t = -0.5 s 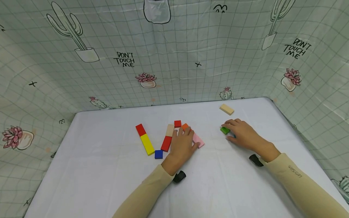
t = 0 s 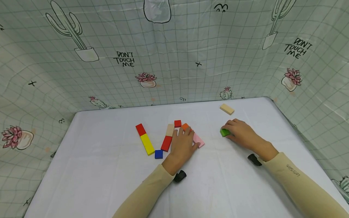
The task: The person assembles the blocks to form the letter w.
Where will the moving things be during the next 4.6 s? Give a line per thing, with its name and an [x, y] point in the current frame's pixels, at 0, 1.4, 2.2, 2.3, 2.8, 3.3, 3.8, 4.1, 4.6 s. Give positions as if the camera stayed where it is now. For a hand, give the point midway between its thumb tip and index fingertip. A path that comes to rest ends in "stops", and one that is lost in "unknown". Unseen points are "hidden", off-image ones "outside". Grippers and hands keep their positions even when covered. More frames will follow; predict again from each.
green square block: [225, 132] [209, 147] stops
teal rectangular block: [239, 131] [239, 131] [239, 131] [239, 131] [239, 131] [239, 131] [239, 129] [239, 130] [232, 132]
right hand: [225, 133] [210, 147] [211, 142] [215, 139] [230, 131] [240, 128] [239, 129] [239, 130] [231, 132]

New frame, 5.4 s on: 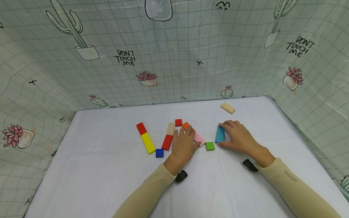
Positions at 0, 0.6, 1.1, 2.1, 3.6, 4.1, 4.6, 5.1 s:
plain wooden rectangular block: [228, 108] [228, 108] [228, 108] [228, 108] [228, 110] [229, 114] [227, 117] [226, 118]
right hand: [220, 133] [218, 134] [218, 134] [232, 112] [227, 111] [228, 114] [226, 117] [225, 119]

